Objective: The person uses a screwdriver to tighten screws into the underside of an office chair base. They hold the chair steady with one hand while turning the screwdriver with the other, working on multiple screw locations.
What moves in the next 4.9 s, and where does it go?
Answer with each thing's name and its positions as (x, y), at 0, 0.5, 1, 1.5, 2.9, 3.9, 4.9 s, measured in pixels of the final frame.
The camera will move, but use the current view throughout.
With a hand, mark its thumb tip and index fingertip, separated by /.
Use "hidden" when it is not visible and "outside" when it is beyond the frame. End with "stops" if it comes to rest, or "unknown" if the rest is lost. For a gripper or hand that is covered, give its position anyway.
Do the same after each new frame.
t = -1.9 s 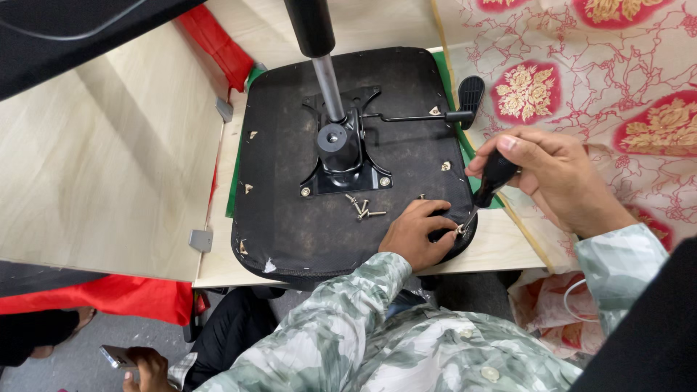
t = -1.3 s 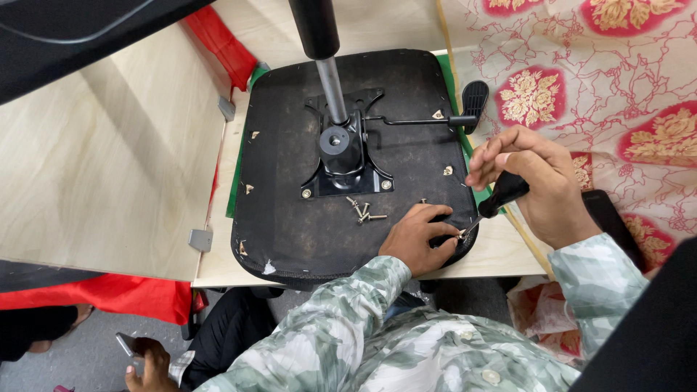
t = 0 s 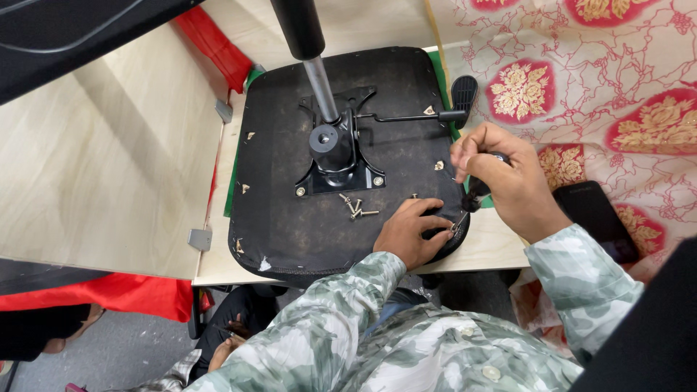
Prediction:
black-handled screwdriver: (475, 193) (475, 192) (472, 189) (480, 194) (467, 182) (487, 182) (466, 185)
right hand: (466, 157)/(466, 163) (487, 140)/(469, 169) (488, 156)/(466, 168) (481, 167)/(476, 167) (471, 159)/(467, 166) (504, 131)/(488, 165) (472, 149)/(452, 153)

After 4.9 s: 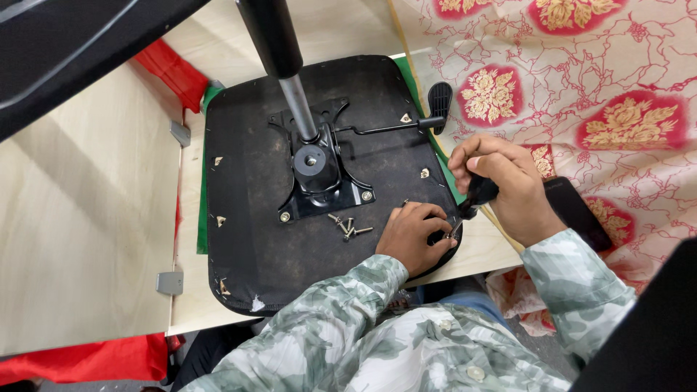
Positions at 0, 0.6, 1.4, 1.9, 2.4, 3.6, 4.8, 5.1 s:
right hand: (477, 162)/(457, 167) (495, 146)/(468, 171) (469, 181)/(482, 180) (465, 153)/(453, 182) (492, 163)/(462, 176) (494, 159)/(469, 171) (503, 151)/(476, 179) (495, 163)/(470, 175)

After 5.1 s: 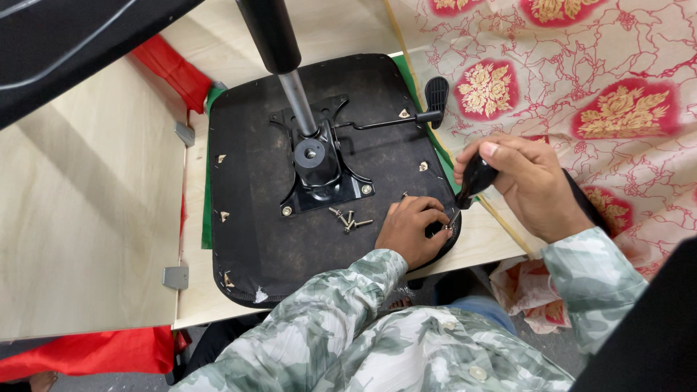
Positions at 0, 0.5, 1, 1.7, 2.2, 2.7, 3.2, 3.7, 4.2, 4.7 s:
right hand: (491, 150)/(467, 163) (469, 158)/(474, 158) (466, 130)/(452, 170) (503, 145)/(468, 156) (470, 163)/(474, 164) (479, 160)/(458, 154) (471, 134)/(465, 171) (490, 144)/(457, 160) (469, 166)/(487, 166) (469, 153)/(448, 170)

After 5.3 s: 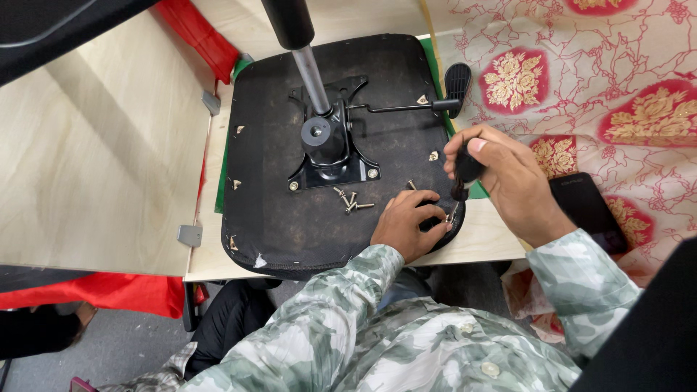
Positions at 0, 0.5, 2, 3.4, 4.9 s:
black-handled screwdriver: (464, 177) (469, 185) (468, 189) (463, 193) (474, 182)
right hand: (480, 140)/(454, 149) (464, 159)/(475, 152) (466, 161)/(462, 162) (452, 165)/(471, 162) (467, 134)/(450, 126)

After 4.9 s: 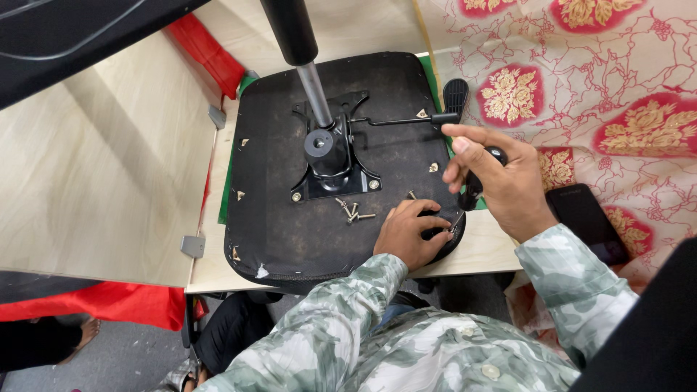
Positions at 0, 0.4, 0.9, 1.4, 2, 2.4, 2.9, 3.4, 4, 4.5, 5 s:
black-handled screwdriver: (472, 191) (460, 184) (452, 195) (458, 197) (471, 194) (475, 192) (459, 191) (462, 195) (461, 191) (462, 195) (463, 199)
right hand: (463, 145)/(447, 137) (474, 142)/(442, 154) (437, 169)/(447, 173) (443, 149)/(443, 185) (470, 165)/(473, 171) (474, 156)/(452, 163) (468, 157)/(444, 171) (451, 170)/(466, 168) (458, 146)/(449, 171) (456, 168)/(460, 169) (457, 161)/(446, 172)

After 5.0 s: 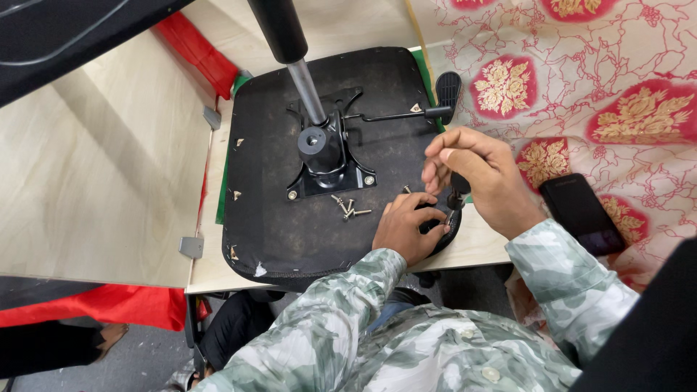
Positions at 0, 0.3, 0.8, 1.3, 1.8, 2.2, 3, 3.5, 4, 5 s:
black-handled screwdriver: (457, 189) (461, 185) (458, 183) (464, 182) (455, 183) (461, 190) (472, 184) (468, 185) (459, 181) (455, 190)
right hand: (450, 152)/(440, 163) (470, 129)/(456, 161) (454, 154)/(453, 160) (460, 143)/(436, 151) (464, 149)/(442, 164) (455, 163)/(466, 165) (494, 141)/(469, 153) (460, 149)/(463, 158) (463, 124)/(454, 150) (440, 142)/(441, 173)

